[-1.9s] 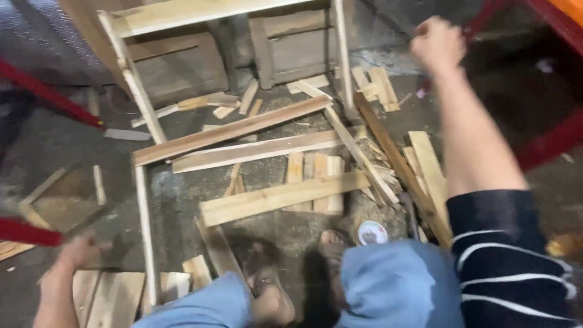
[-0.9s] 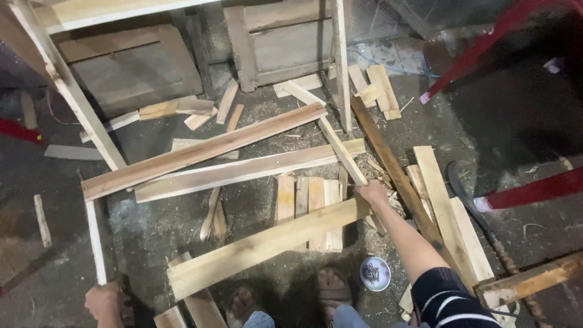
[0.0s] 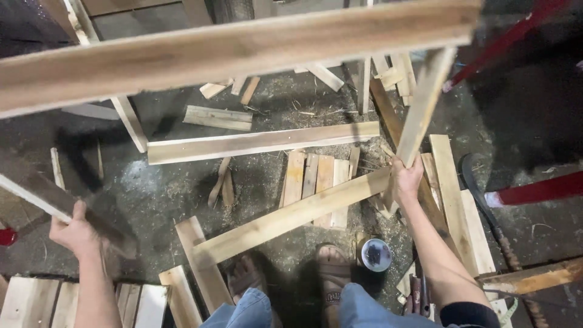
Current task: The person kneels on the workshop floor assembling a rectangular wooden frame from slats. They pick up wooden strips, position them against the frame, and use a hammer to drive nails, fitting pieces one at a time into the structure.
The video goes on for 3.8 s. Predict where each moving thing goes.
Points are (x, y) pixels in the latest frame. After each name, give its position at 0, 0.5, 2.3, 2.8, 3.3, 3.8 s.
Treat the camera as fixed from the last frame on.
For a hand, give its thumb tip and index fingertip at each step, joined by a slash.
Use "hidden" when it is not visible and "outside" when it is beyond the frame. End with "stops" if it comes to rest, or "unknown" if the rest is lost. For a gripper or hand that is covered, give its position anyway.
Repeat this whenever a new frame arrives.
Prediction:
wooden frame with brown crossboard and two legs: (228, 55) (244, 118) (257, 124) (258, 125) (247, 127) (247, 113)
left hand: (80, 206)/(71, 203) (90, 199)/(70, 191) unknown
right hand: (395, 161)/(406, 149) (393, 163)/(402, 154) (393, 171)/(398, 158) stops

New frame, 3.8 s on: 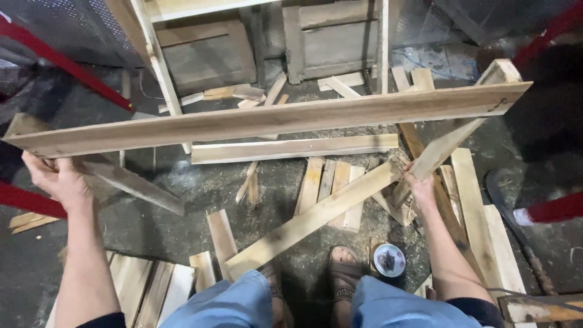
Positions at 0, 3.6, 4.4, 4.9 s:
left hand: (64, 155)/(46, 145) (76, 167)/(76, 163) (198, 132)/(187, 104) (209, 134)/(203, 97)

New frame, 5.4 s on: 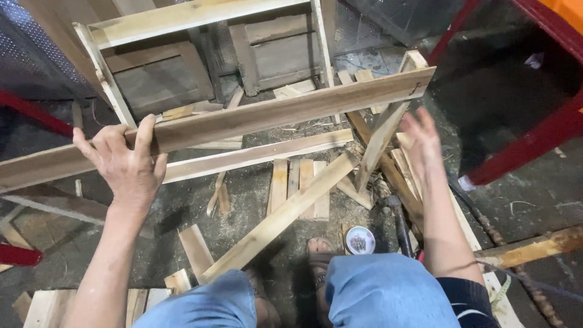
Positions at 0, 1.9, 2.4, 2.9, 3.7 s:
wooden frame with brown crossboard and two legs: (210, 128) (199, 132) (201, 129) (192, 132) (197, 127)
left hand: (160, 149)/(151, 114) outside unknown
right hand: (408, 124)/(418, 106) (411, 62)/(422, 83) (414, 60)/(423, 70) (409, 68)/(409, 64) (409, 60)/(407, 61)

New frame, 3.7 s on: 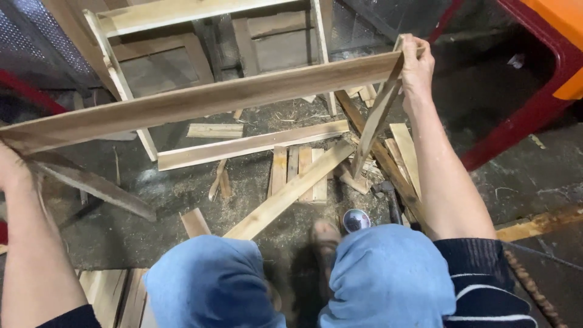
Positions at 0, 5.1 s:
wooden frame with brown crossboard and two legs: (208, 100) (249, 124)
wooden frame with pale crossboard and two legs: (202, 6) (219, 3)
right hand: (408, 39)/(405, 42) (351, 25)/(361, 5)

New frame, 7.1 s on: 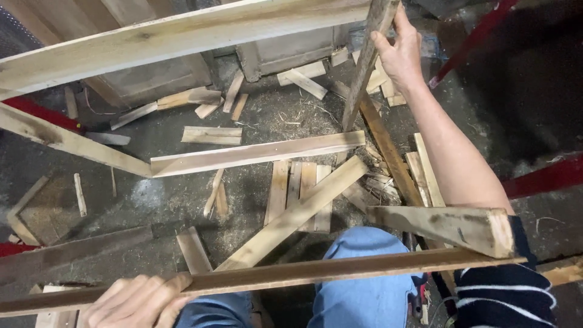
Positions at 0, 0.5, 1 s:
wooden frame with brown crossboard and two legs: (223, 282) (243, 288) (272, 296)
wooden frame with pale crossboard and two legs: (187, 38) (193, 38) (207, 32)
left hand: (190, 291)/(185, 285) (215, 304)/(206, 276) (340, 79)/(345, 27)

